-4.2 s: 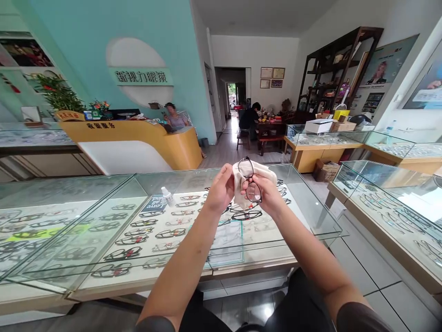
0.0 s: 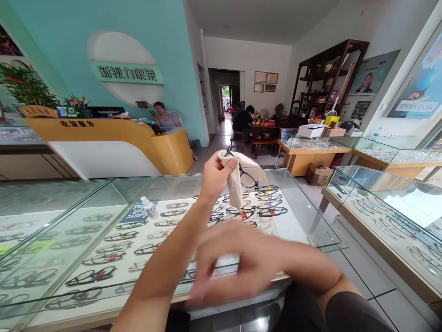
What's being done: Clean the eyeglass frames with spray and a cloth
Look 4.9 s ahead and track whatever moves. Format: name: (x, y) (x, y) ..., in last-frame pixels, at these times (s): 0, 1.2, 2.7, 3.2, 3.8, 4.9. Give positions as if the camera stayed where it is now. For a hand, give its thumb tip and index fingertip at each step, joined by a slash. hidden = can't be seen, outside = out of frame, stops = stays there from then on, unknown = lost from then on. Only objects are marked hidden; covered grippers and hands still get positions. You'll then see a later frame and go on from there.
cream cleaning cloth: (237, 177) (232, 179) (228, 173) (232, 172) (230, 179) (229, 173)
left hand: (238, 160)/(232, 160) (225, 150)/(226, 160) (235, 156)/(232, 155) (236, 157)/(233, 157) (231, 153)/(230, 161) (226, 150)/(227, 161)
right hand: (199, 262)/(217, 258) (231, 170)/(227, 174) (234, 168)/(230, 174) (236, 170)/(233, 175) (237, 169)/(234, 177) (236, 165)/(235, 172)

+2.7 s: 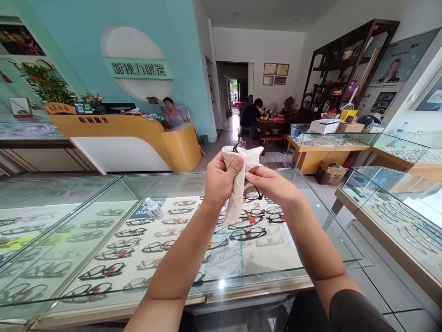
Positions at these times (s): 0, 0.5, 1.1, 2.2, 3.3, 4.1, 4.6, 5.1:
black-framed eyeglasses: (246, 172) (249, 173) (249, 174) (247, 172) (267, 152) (259, 156) (257, 157) (256, 158)
cream cleaning cloth: (238, 178) (241, 177) (239, 185) (239, 178) (246, 185) (250, 191) (246, 193) (251, 187)
left hand: (246, 160)/(242, 157) (247, 161)/(243, 159) (241, 155)/(240, 164) (236, 152)/(236, 163) (248, 162)/(249, 174) (253, 161)/(257, 169) (264, 180)/(257, 171) (253, 163)/(255, 167)
right hand: (245, 175)/(239, 180) (247, 176)/(242, 181) (248, 175)/(245, 183) (247, 171)/(245, 176) (271, 150)/(267, 154) (260, 156)/(256, 161) (260, 157)/(260, 164) (257, 161)/(256, 167)

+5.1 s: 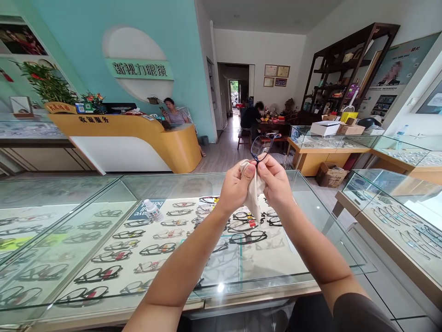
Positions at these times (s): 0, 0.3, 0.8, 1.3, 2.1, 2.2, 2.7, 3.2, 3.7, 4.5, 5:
cream cleaning cloth: (252, 190) (243, 194) (249, 192) (249, 193) (243, 198) (253, 194) (252, 190) (251, 193) (256, 192) (252, 199) (249, 193)
left hand: (254, 165)/(256, 169) (259, 175)/(258, 165) (250, 165)/(253, 159) (248, 164)/(255, 168) (259, 177)/(258, 164) (259, 170)/(258, 163) (259, 174)/(256, 167) (259, 171)/(258, 165) (259, 174)/(259, 165) (254, 167)/(257, 174) (252, 165)/(257, 170)
right hand: (258, 164)/(257, 170) (260, 158)/(260, 165) (257, 164)/(252, 159) (257, 166)/(256, 166) (257, 160)/(259, 166) (257, 161)/(259, 167) (256, 164)/(258, 169) (259, 163)/(260, 167) (260, 162)/(262, 166) (260, 166)/(261, 171) (259, 165)/(259, 169)

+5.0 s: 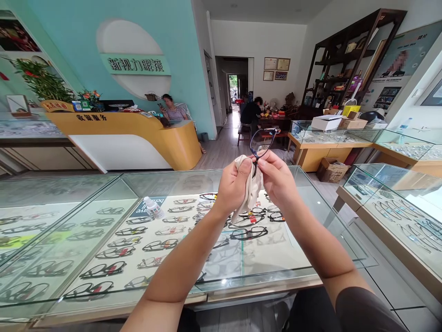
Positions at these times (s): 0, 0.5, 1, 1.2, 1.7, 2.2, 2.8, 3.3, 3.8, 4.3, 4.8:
black-framed eyeglasses: (257, 158) (256, 157) (257, 154) (259, 156) (257, 157) (259, 158) (263, 153) (264, 150) (264, 174) (255, 201) (259, 211)
cream cleaning cloth: (249, 189) (250, 188) (252, 192) (248, 195) (238, 192) (249, 194) (253, 195) (257, 192) (174, 246) (102, 293) (102, 293)
left hand: (251, 160)/(257, 165) (252, 160)/(257, 164) (257, 167)/(260, 159) (251, 163)/(258, 166) (251, 166)/(254, 171) (252, 165)/(259, 168) (256, 163)/(258, 172) (249, 160)/(260, 165) unknown
right hand: (258, 160)/(259, 164) (258, 159)/(260, 165) (258, 159)/(260, 165) (259, 158)/(260, 162) (256, 159)/(255, 161) (261, 161)/(261, 163) (264, 154)/(263, 159) (265, 154)/(263, 158) (270, 175)/(267, 180) (258, 198)/(262, 206) (259, 208)/(265, 218)

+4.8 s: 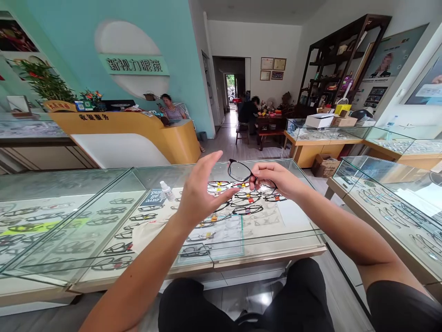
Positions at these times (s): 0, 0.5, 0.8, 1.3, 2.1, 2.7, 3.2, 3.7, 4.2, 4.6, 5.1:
black-framed eyeglasses: (251, 175) (262, 152) (256, 119) (256, 74) (253, 81) (253, 99) (257, 102) (255, 106) (255, 108) stops
left hand: (238, 190)/(223, 155) (254, 163)/(240, 139) (250, 133)/(227, 105) (246, 101)/(211, 49) (249, 105)/(212, 62) (249, 112)/(219, 85) (256, 114)/(229, 88) (247, 119)/(225, 99) (249, 119)/(226, 97) (251, 122)/(225, 96) (245, 122)/(227, 99)
right hand: (251, 172)/(256, 181) (273, 146)/(267, 149) (269, 142)/(290, 108) (272, 98)/(293, 58) (271, 101)/(289, 61) (269, 115)/(280, 89) (273, 118)/(280, 97) (268, 118)/(280, 96) (268, 121)/(279, 99) (267, 124)/(276, 101) (263, 125)/(278, 96)

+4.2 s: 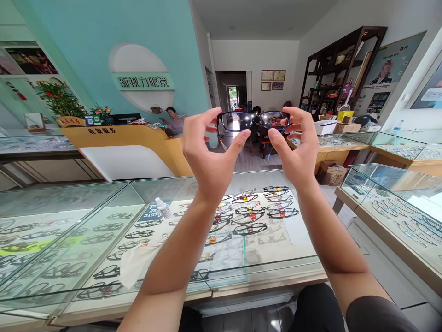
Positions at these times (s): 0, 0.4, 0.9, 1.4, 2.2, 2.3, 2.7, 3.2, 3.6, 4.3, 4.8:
black-framed eyeglasses: (255, 121) (255, 122) (254, 123) (256, 126) (255, 136) (254, 138) (249, 161) (253, 200) (253, 228) (247, 250) (263, 223)
left hand: (249, 133)/(223, 110) (251, 137)/(221, 109) (245, 136)/(225, 111) (247, 136)/(228, 114) (249, 144)/(227, 126) (249, 148)/(221, 128) (245, 170)/(220, 152) (247, 206)/(229, 189) (247, 233)/(239, 221) (244, 258)/(242, 245) (267, 241)/(268, 239)
right hand: (271, 135)/(282, 110) (270, 137)/(279, 112) (265, 139)/(281, 107) (270, 139)/(280, 120) (268, 149)/(281, 122) (268, 154)/(285, 124) (280, 158)/(271, 149) (280, 202)/(265, 197) (259, 235)/(258, 229) (255, 255)/(252, 255) (269, 233)/(267, 231)

